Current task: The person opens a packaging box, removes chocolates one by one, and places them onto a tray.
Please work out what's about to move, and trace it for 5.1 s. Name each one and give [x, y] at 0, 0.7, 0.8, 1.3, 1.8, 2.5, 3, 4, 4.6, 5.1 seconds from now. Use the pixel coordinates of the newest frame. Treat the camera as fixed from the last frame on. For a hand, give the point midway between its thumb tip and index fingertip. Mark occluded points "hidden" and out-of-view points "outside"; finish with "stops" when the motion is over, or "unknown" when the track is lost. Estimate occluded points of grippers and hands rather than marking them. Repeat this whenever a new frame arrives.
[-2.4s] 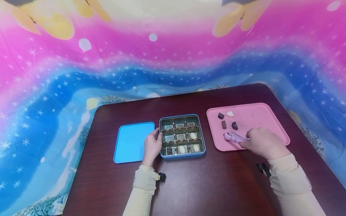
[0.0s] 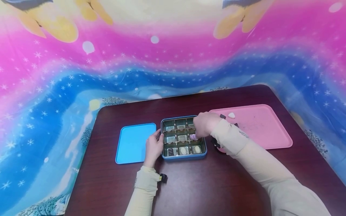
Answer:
pink plastic tongs: [195, 136] [194, 136] [194, 136] [200, 131] [218, 123] [243, 132] [244, 137] [242, 139] [243, 139] [242, 136]
white oval chocolate: hidden hidden hidden [194, 131] [211, 122] [235, 129] [237, 136] [236, 138] [237, 138] [239, 140]
right hand: [199, 137] [196, 138] [197, 137] [207, 132] [230, 127] [251, 135] [253, 139] [250, 141] stops

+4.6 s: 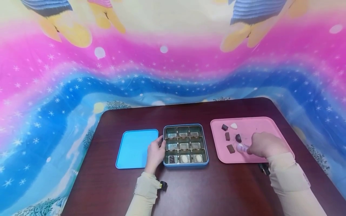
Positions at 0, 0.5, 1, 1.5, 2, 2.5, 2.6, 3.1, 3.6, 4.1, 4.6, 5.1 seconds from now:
pink plastic tongs: [245, 148] [245, 145] [207, 144] [189, 153] [186, 155] [180, 158] [179, 158] [174, 160] stops
right hand: [251, 151] [253, 151] [217, 149] [200, 158] [196, 159] [189, 159] [188, 158] [177, 161] [174, 159] [170, 158] [172, 159] [177, 160]

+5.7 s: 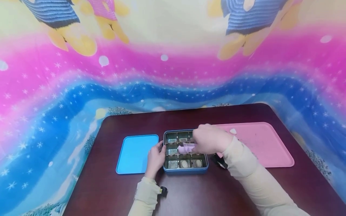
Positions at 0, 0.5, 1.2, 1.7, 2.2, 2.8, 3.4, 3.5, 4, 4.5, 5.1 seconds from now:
pink plastic tongs: [188, 148] [205, 134] [236, 123] [246, 129] [246, 131] [246, 132] [245, 128] [240, 125] [216, 132] [197, 148] [193, 157]
dark ridged chocolate: [181, 145] [196, 131] [229, 119] [242, 126] [242, 129] stops
right hand: [198, 151] [215, 139] [245, 128] [255, 131] [255, 134] [254, 135] [253, 134] [249, 133] [226, 135] [207, 150] [203, 160]

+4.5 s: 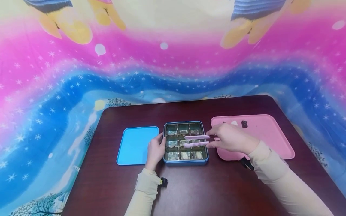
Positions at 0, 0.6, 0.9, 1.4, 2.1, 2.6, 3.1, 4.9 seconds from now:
pink plastic tongs: [198, 141] [194, 151] [193, 152] [188, 153] [191, 153] [197, 143] [210, 129] [254, 134]
white oval chocolate: [184, 155] [184, 155] [184, 155] [183, 154] [184, 154] [186, 143] [196, 127] [248, 134]
right hand: [209, 143] [204, 153] [202, 154] [195, 154] [200, 153] [208, 145] [221, 135] [261, 134]

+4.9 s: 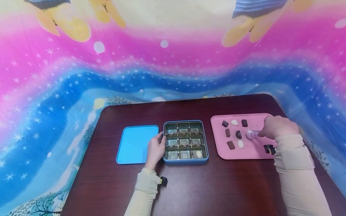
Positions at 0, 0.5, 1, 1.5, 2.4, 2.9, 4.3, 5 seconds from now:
pink plastic tongs: [255, 134] [253, 134] [256, 132] [242, 127] [212, 148] [208, 151] [202, 153] [206, 151]
right hand: [262, 133] [261, 134] [264, 133] [254, 135] [224, 151] [220, 153] [206, 153] [216, 152]

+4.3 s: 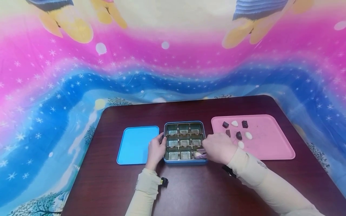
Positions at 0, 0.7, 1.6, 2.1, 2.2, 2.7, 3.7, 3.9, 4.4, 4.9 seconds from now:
pink plastic tongs: [202, 154] [206, 151] [224, 135] [238, 134] [239, 134] [240, 136] [239, 135] [237, 135] [229, 134] [223, 138]
white oval chocolate: [197, 155] [198, 153] [213, 134] [226, 142] [226, 142] [226, 142] [226, 142] [226, 142] [226, 142] hidden
right hand: [207, 154] [217, 152] [237, 141] [248, 140] [249, 140] [250, 143] [250, 143] [247, 143] [237, 142] [232, 146]

